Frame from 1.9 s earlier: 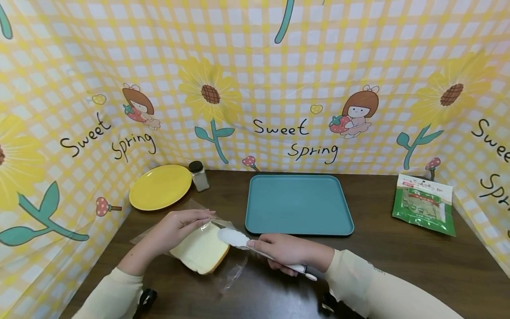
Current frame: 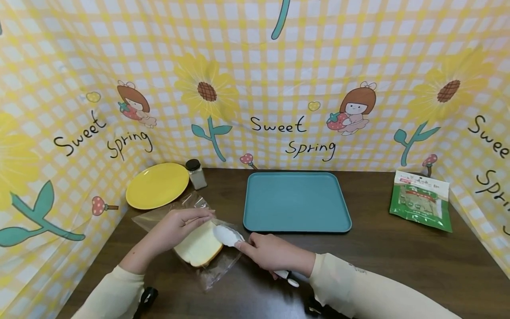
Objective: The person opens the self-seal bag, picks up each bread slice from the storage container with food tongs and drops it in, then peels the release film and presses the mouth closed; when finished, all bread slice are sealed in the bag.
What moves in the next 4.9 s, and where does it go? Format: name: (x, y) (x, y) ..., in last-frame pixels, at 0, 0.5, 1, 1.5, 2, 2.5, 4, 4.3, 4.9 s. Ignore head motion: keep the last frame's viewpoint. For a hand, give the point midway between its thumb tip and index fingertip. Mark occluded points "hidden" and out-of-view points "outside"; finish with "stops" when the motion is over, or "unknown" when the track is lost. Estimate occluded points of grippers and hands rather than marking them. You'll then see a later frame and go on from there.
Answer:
white and steel food tongs: (255, 253) (256, 253) (260, 252) (258, 252) (258, 247) (264, 247) (347, 220) (358, 216) (371, 214)
right hand: (235, 251) (235, 249) (240, 247) (237, 245) (240, 245) (247, 245) (322, 213) (336, 207) (351, 204)

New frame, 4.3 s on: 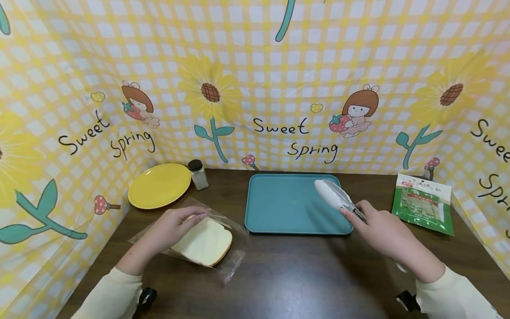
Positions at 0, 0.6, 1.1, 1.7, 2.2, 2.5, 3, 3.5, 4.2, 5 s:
white and steel food tongs: (360, 218) (373, 216) (381, 217) (386, 220) (387, 223) (386, 224) stops
right hand: (338, 209) (353, 206) (364, 206) (371, 211) (371, 214) (371, 215) (372, 220) (373, 221) (375, 219) (328, 213)

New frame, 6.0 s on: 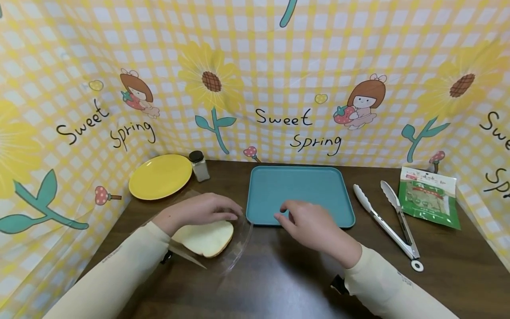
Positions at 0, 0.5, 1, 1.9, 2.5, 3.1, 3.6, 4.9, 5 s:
clear self-seal bag with bread slices: (203, 237) (204, 237) (204, 237) (203, 248) (206, 246) stops
left hand: (231, 216) (234, 223) (234, 224) (237, 227) (244, 229) stops
right hand: (269, 216) (257, 223) (255, 227) (251, 230) stops

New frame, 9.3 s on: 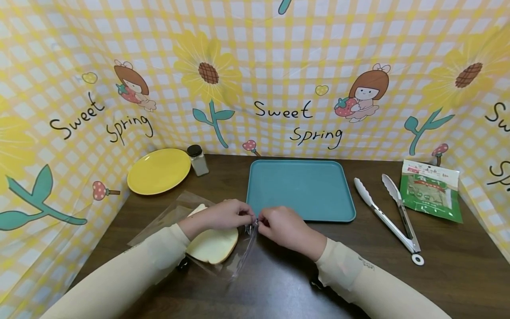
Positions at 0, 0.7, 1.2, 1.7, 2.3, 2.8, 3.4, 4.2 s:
left hand: (245, 220) (246, 220) (246, 219) (246, 219) (247, 218) (246, 215) (244, 212) (241, 208)
right hand: (251, 222) (252, 223) (252, 223) (252, 224) (253, 226) (253, 229) (252, 237) (254, 250)

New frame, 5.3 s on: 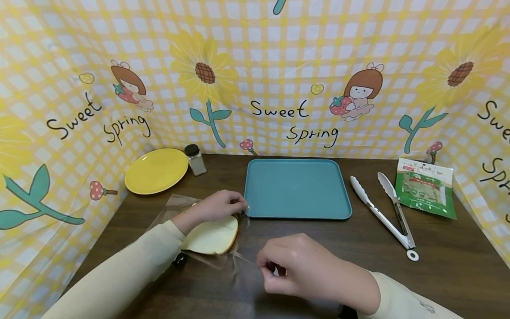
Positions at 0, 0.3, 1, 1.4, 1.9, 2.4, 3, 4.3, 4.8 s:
thin clear release film strip: (246, 260) (249, 265) (247, 281) (252, 303) (266, 277) (277, 239) (289, 242) stops
right hand: (259, 268) (262, 275) (271, 299) (274, 314) (283, 261) (304, 218) (319, 229) (254, 283) (225, 280)

